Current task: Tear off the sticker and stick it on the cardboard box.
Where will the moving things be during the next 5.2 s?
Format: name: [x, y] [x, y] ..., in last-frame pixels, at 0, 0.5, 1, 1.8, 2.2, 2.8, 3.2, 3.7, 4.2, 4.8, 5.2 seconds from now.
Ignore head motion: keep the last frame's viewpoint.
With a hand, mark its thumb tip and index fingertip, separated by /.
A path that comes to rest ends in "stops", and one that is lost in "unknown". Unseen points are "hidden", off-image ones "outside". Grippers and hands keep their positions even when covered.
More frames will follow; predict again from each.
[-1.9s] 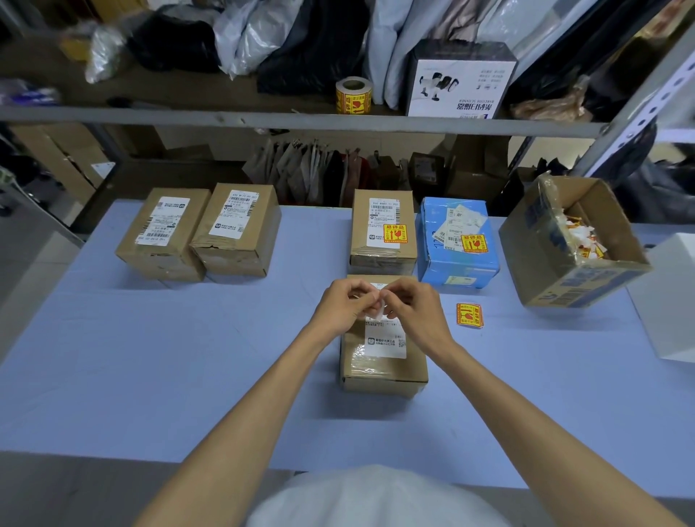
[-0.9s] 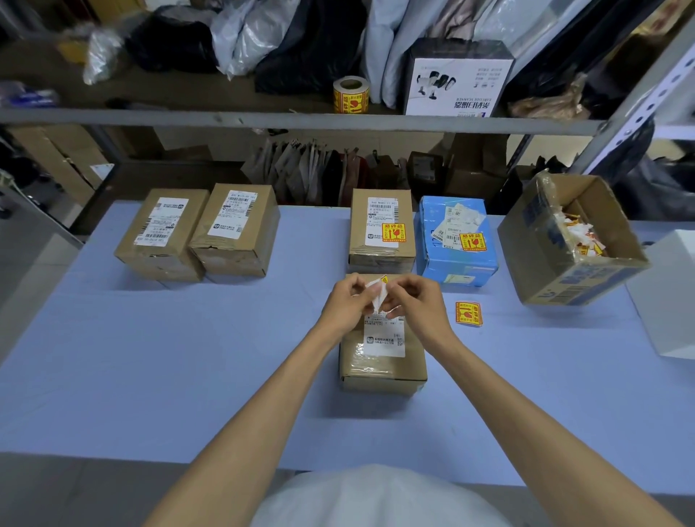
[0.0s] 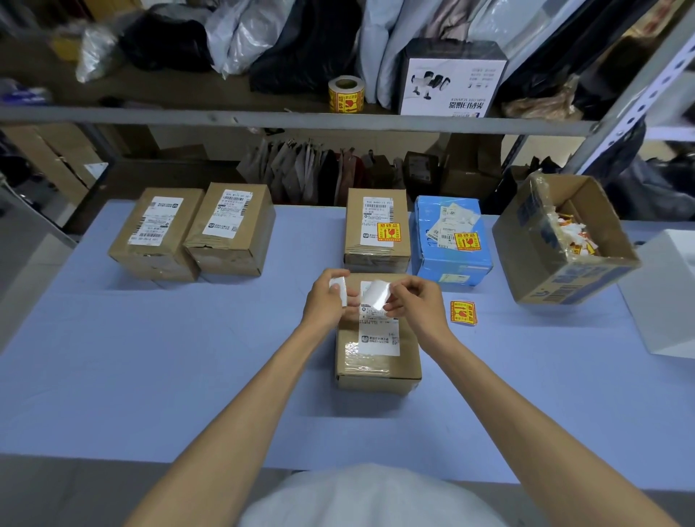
yellow and red fragile sticker: [376, 294] [376, 291] [378, 290] [385, 285] [380, 287] [384, 289] [386, 306] [389, 321] [389, 325] stops
left hand: [335, 283]/[349, 273] [343, 278]/[350, 276] [349, 294]/[373, 293] [380, 283]/[379, 282] [372, 283]/[370, 283] [374, 284]/[372, 284] [383, 306]/[367, 293] [380, 317]/[366, 310] [378, 323]/[368, 319] [380, 326]/[366, 319] [379, 321]/[373, 312]
right hand: [394, 287]/[389, 290] [394, 282]/[390, 285] [395, 284]/[389, 287] [408, 276]/[392, 285] [396, 283]/[393, 282] [397, 287]/[399, 290] [398, 300]/[413, 289] [400, 320]/[411, 313] [401, 329]/[408, 322] [393, 326]/[404, 321] [403, 314]/[407, 312]

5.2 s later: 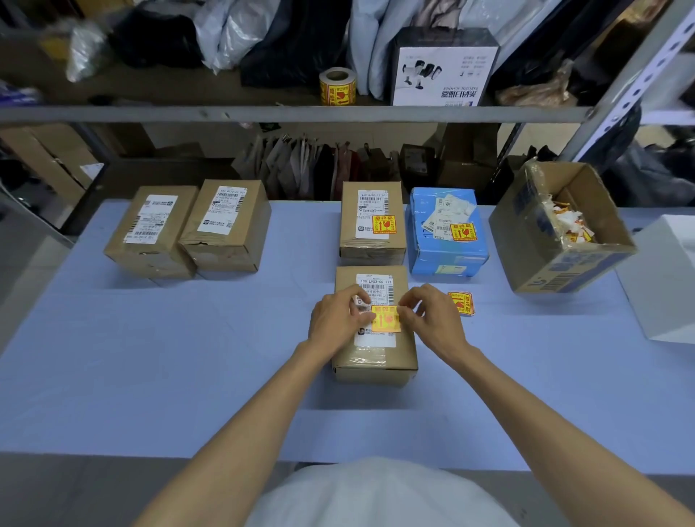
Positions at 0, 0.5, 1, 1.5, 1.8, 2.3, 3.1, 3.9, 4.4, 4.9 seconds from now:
white sticker backing paper: hidden hidden hidden hidden [374, 259] [393, 256] [412, 230] [481, 221] hidden hidden
left hand: [374, 313]/[369, 304] [380, 313]/[375, 300] [387, 322]/[376, 304] [358, 283]/[367, 283] [380, 261]/[375, 254] [393, 253]/[393, 245] [407, 233]/[410, 228] [480, 225]/[479, 222] [566, 196]/[593, 193] [577, 185]/[575, 183]
right hand: [398, 305]/[402, 303] [392, 310]/[398, 304] [388, 318]/[397, 304] [406, 302]/[401, 301] [381, 269]/[379, 258] [393, 254]/[396, 255] [410, 228]/[413, 229] [481, 223]/[481, 223] [589, 190]/[588, 191] [610, 200]/[596, 181]

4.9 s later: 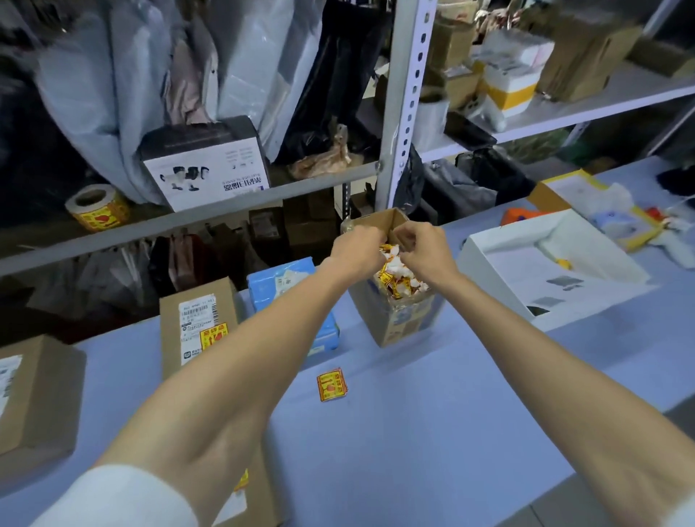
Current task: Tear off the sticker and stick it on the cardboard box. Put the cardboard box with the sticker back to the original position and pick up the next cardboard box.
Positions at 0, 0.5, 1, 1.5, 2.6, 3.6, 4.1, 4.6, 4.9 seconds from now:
brown cardboard box with shipping label: [241, 487] [241, 487] [222, 478] [163, 501] [99, 383] [112, 374] stops
brown cardboard box with shipping label: [30, 404] [30, 404] [30, 404] [30, 404] [30, 404] [29, 399] [44, 425] [40, 519] outside
yellow and red fragile sticker: [241, 479] [241, 479] [228, 472] [169, 496] [105, 369] [118, 361] stops
left hand: [377, 251]/[377, 246] [275, 337]/[281, 316] [203, 473]/[165, 455] [135, 511]/[106, 499] [70, 399]/[61, 376] outside outside outside outside
right hand: [411, 256]/[394, 239] [292, 342]/[287, 335] [230, 470]/[240, 430] outside/[193, 451] [118, 387]/[128, 369] outside/[9, 386] outside/[33, 403] outside/[20, 506] outside/[57, 513]

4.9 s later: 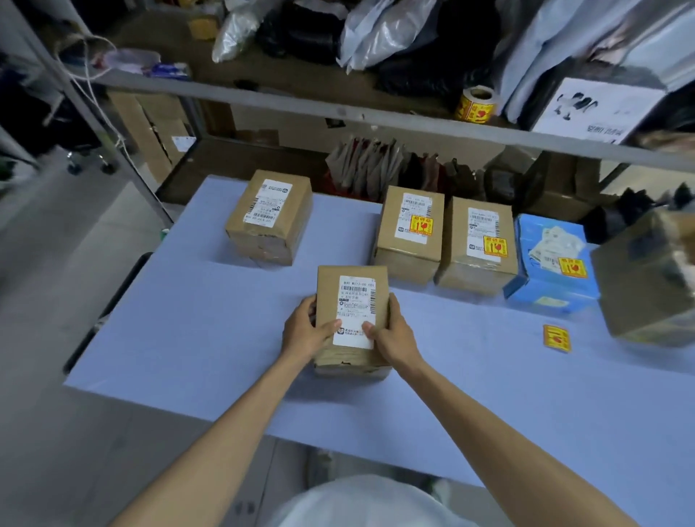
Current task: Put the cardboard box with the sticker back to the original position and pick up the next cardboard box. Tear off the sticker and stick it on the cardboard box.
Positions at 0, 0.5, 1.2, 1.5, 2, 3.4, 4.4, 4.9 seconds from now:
brown cardboard box with shipping label: [352, 319] [471, 337] [493, 340] [494, 339] [496, 339] [498, 338] [525, 335] [525, 335]
yellow and red fragile sticker: [556, 338] [556, 338] [556, 338] [556, 338] [556, 338] [549, 338] [528, 322] [536, 329]
left hand: [341, 324]/[323, 298] [466, 345]/[444, 306] [481, 340]/[462, 307] [483, 345]/[464, 309] [481, 342]/[461, 309] [479, 340]/[460, 308] [529, 308]/[528, 309] [532, 311]/[535, 313]
right hand: [365, 323]/[382, 294] [490, 348]/[513, 320] [517, 347]/[540, 322] [517, 348]/[538, 322] [520, 349]/[531, 324] [565, 325]/[558, 325] [537, 326]/[545, 314] [551, 318]/[558, 315]

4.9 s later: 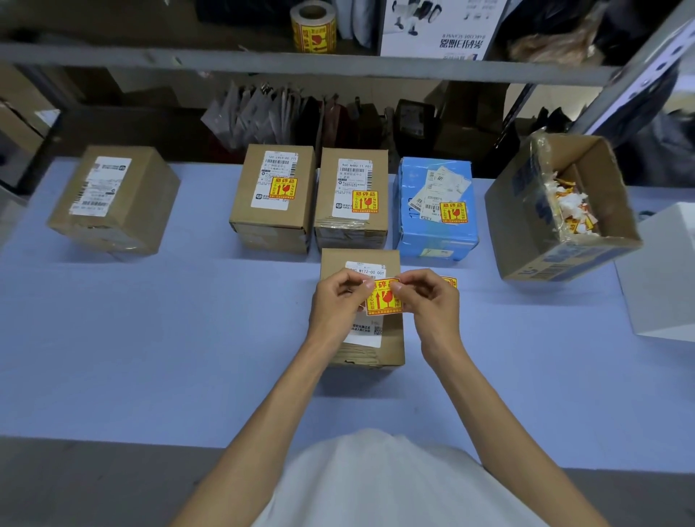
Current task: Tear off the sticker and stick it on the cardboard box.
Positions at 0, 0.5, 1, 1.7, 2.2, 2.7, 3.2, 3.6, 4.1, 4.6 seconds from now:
yellow and red fragile sticker: [383, 297] [397, 300] [401, 300] [373, 296] [375, 298] [376, 296] [376, 294] [378, 281] [373, 285] [377, 289]
left hand: [371, 279]/[374, 281] [375, 303]/[383, 306] [378, 307]/[385, 306] [371, 288]/[377, 291] [374, 289]/[378, 291] [378, 290]/[380, 295] [377, 279]/[371, 295] [378, 276]/[383, 277] [347, 269]/[367, 276] [339, 271]/[359, 265]
right hand: [393, 283]/[397, 281] [402, 278]/[401, 275] [402, 274]/[399, 275] [377, 287]/[374, 286] [383, 293]/[373, 286] [382, 287]/[378, 287] [378, 286]/[375, 290] [380, 283]/[374, 289] [385, 282]/[381, 287] [396, 280]/[391, 284]

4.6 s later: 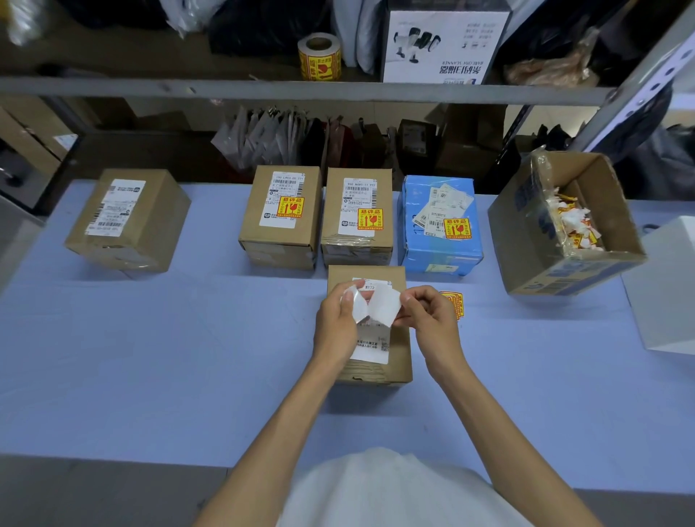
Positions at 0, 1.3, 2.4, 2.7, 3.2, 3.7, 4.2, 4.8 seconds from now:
yellow and red fragile sticker: [384, 305] [389, 300] [388, 287] [387, 290] [387, 302] [385, 317] [385, 325] [385, 327]
left hand: [347, 288]/[366, 282] [395, 311]/[386, 304] [377, 284]/[377, 286] [374, 283]/[373, 289] [373, 296]/[371, 297] [377, 316]/[364, 309] [376, 320]/[355, 311] [378, 323]/[357, 318]
right hand: [403, 296]/[398, 300] [400, 295]/[396, 298] [404, 281]/[407, 274] [402, 284]/[402, 284] [401, 298]/[403, 295] [401, 313]/[414, 303] [401, 326]/[411, 318] [397, 327]/[409, 323]

